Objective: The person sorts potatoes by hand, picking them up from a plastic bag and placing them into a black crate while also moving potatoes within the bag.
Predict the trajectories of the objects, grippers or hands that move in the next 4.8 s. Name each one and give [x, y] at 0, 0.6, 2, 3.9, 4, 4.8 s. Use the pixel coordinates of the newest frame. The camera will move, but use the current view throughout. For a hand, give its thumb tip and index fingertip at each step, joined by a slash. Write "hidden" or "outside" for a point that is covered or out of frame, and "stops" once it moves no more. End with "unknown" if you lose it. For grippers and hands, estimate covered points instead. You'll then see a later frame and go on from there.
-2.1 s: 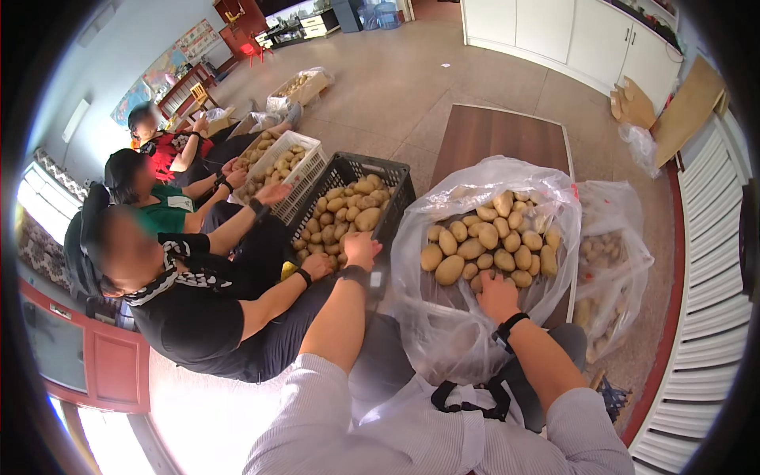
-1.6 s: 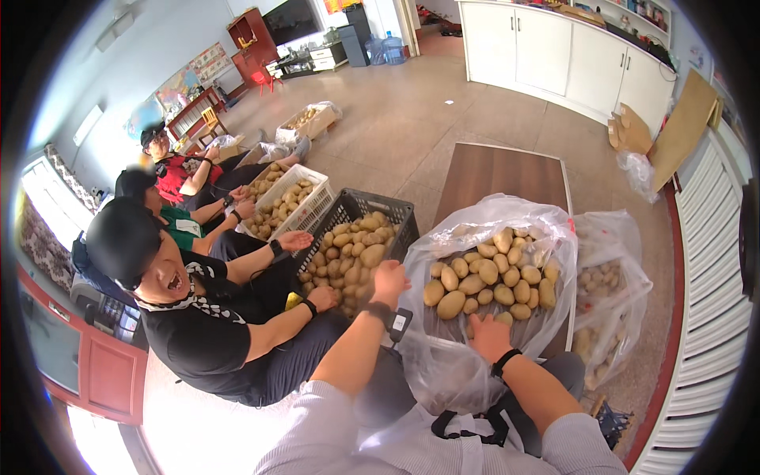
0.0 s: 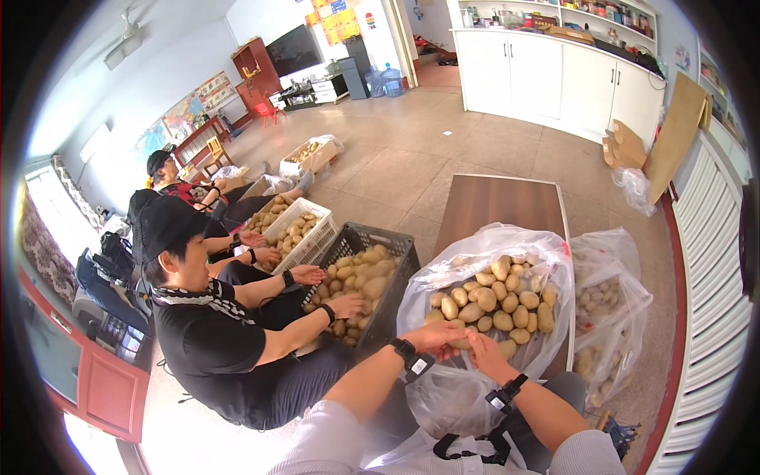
yellow-brown potato: [461, 340] [436, 302] hidden hidden hidden hidden
yellow-brown potato: [506, 349] hidden [498, 351] [464, 353] [462, 351] [374, 300]
left hand: [468, 328]/[465, 339] [445, 297]/[446, 313] [359, 295]/[368, 298] [474, 341]/[469, 340] [473, 340]/[467, 342] [385, 299]/[378, 287]
right hand: [470, 334]/[469, 347] [486, 345]/[493, 340] [495, 357]/[502, 341] [478, 339]/[467, 349] [478, 340]/[469, 347] [494, 343]/[504, 325]

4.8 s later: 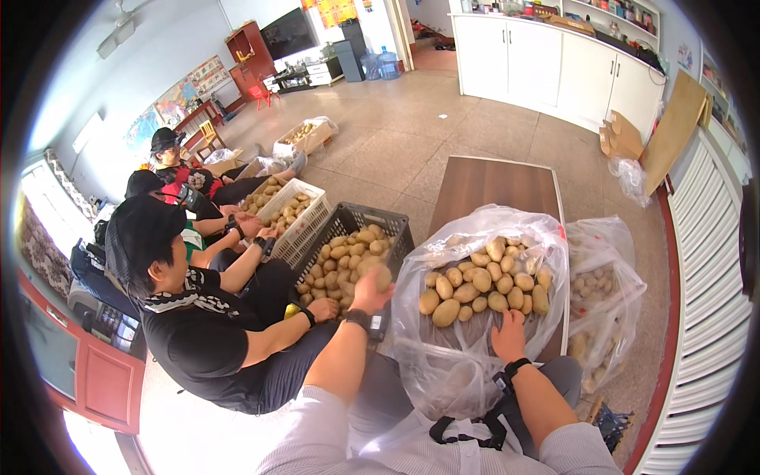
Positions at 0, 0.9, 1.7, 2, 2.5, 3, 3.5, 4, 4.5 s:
yellow-brown potato: [515, 317] [527, 324] hidden hidden [503, 326] [475, 321] [457, 318] [432, 282] [377, 277]
left hand: [392, 277]/[385, 266] [364, 276]/[367, 278] [373, 269]/[377, 271] [390, 268]/[392, 269] [428, 272]/[432, 273] [468, 300]/[469, 300] [474, 306]/[471, 307] [432, 268]/[436, 269] [380, 267]/[382, 265]
right hand: [498, 326]/[509, 308] [513, 334]/[524, 322] [505, 338]/[510, 328] [503, 338]/[509, 328] [500, 328]/[506, 315] [481, 310]/[471, 323] [481, 305]/[475, 320] [512, 312]/[522, 295] [515, 318]/[528, 294]

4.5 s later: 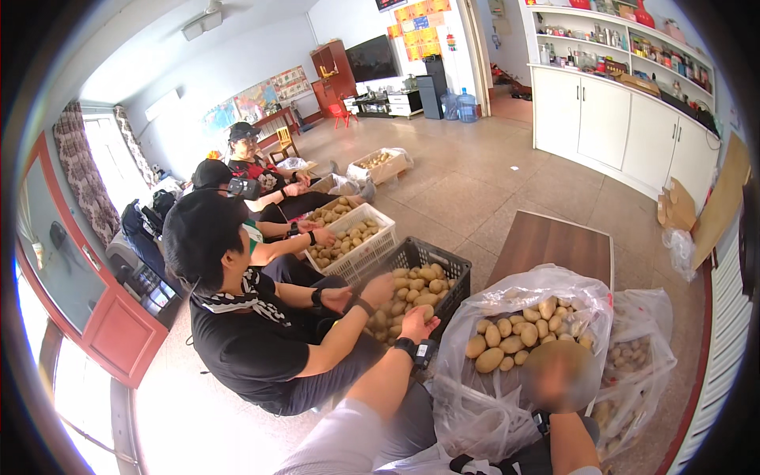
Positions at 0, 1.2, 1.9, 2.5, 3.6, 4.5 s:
yellow-brown potato: hidden hidden [548, 374] [542, 374] [503, 359] [470, 319]
left hand: [424, 303]/[426, 301] [410, 312]/[406, 317] [423, 303]/[427, 304] [448, 307]/[452, 306] [510, 341]/[506, 350] [464, 304]/[470, 311]
right hand: [542, 372]/[558, 351] [543, 378]/[553, 360] [541, 385]/[549, 364] [538, 376]/[544, 363] [517, 344]/[506, 361] [525, 372]/[520, 383]

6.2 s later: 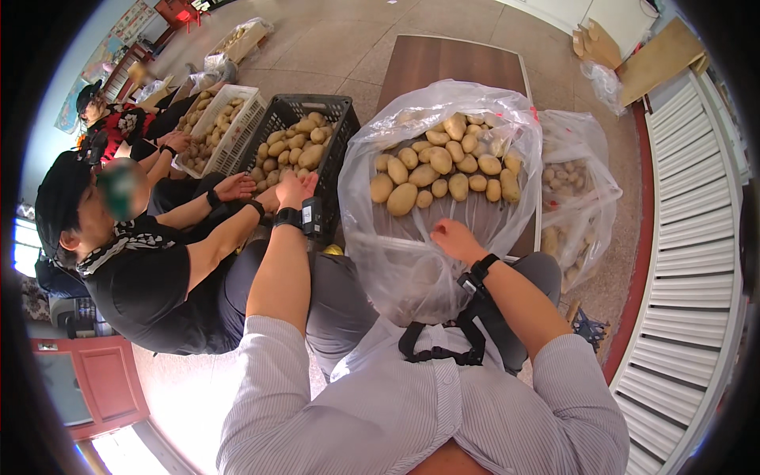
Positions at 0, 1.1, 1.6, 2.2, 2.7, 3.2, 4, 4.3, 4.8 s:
translucent plastic potato bag: [438, 195] [438, 195] [438, 195] [438, 195] [438, 195] [438, 195] [438, 191] [427, 187] [424, 183]
large oval potato: [403, 198] [393, 215] [416, 210] [401, 199] [392, 194] [334, 166] hidden hidden hidden
left hand: [272, 172]/[274, 175] [309, 155]/[311, 157] [345, 161]/[348, 163] [387, 173]/[385, 180] [382, 167]/[383, 178] [311, 147]/[319, 153] [247, 186]/[252, 190] [265, 170]/[274, 174] [269, 167]/[275, 173]
right hand: [416, 230]/[420, 228] [389, 229]/[380, 222] [406, 218]/[404, 200] [401, 180]/[387, 175] [403, 175]/[386, 172] [427, 206]/[421, 208] [394, 243]/[408, 227] [421, 244]/[434, 231] [437, 220]/[442, 219]

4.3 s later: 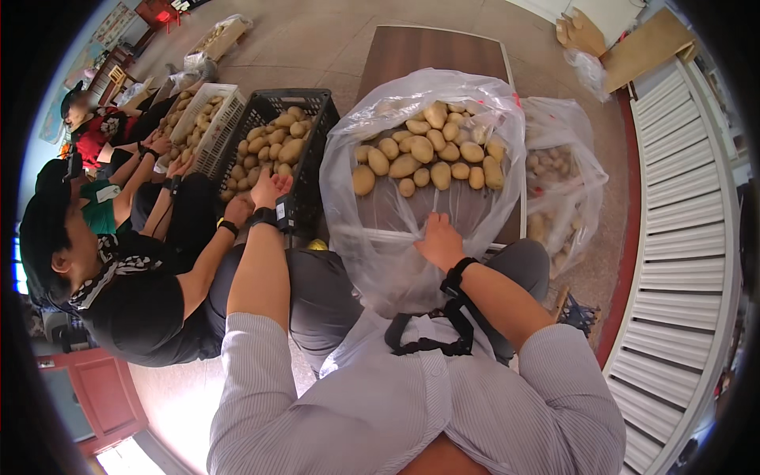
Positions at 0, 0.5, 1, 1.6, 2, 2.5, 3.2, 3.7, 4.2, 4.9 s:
translucent plastic potato bag: [424, 182] [420, 178] [416, 185] [422, 194] [407, 186] stops
oval yellow-brown potato: [441, 175] [441, 175] [441, 175] [441, 175] [441, 175] [408, 205] [383, 192] [326, 208] [304, 173] [239, 184]
left hand: [262, 165]/[271, 169] [267, 163]/[272, 168] [270, 163]/[274, 165] [283, 156]/[289, 157] [292, 155]/[296, 157] [315, 150]/[321, 155] [354, 152]/[356, 161] [379, 166]/[381, 177] [337, 144]/[345, 153] [266, 172]/[262, 168]
right hand: [418, 236]/[431, 223] [434, 212]/[438, 211] [416, 224]/[423, 227] [414, 247]/[421, 248] [413, 217]/[425, 213] [428, 212]/[428, 186] [412, 191]/[413, 183] [387, 173]/[386, 190] [412, 187]/[408, 195] [413, 209]/[411, 212]

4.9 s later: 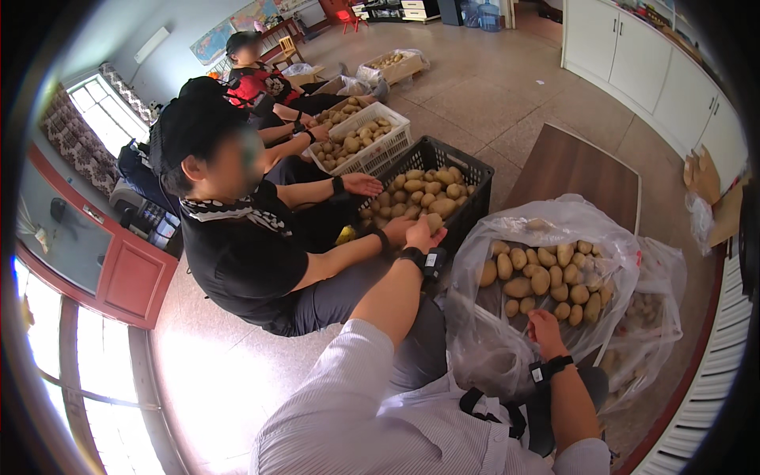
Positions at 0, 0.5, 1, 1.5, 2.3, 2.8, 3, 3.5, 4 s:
oval yellow-brown potato: [432, 222] [453, 230] hidden hidden hidden hidden hidden hidden hidden
small round potato: [527, 305] [527, 305] [527, 305] [541, 307] [542, 307] [525, 289] [518, 284] [479, 241] [444, 228]
small yellow-brown potato: [512, 308] [512, 308] [512, 308] [512, 308] [512, 308] [514, 308] [515, 308] [517, 308] [522, 321]
left hand: [437, 219]/[434, 213] [462, 232]/[451, 231] [419, 209]/[424, 212] [457, 217]/[457, 217] [488, 232]/[485, 233] [522, 268]/[515, 273] [527, 273]/[521, 282] [478, 225]/[480, 230] [441, 219]/[444, 218]
right hand: [532, 311]/[529, 313] [547, 327]/[544, 330] [527, 314]/[530, 310] [529, 318]/[530, 304] [534, 303]/[531, 304] [518, 288]/[514, 295] [516, 281]/[510, 285] [518, 315]/[517, 307] [521, 329]/[526, 315]

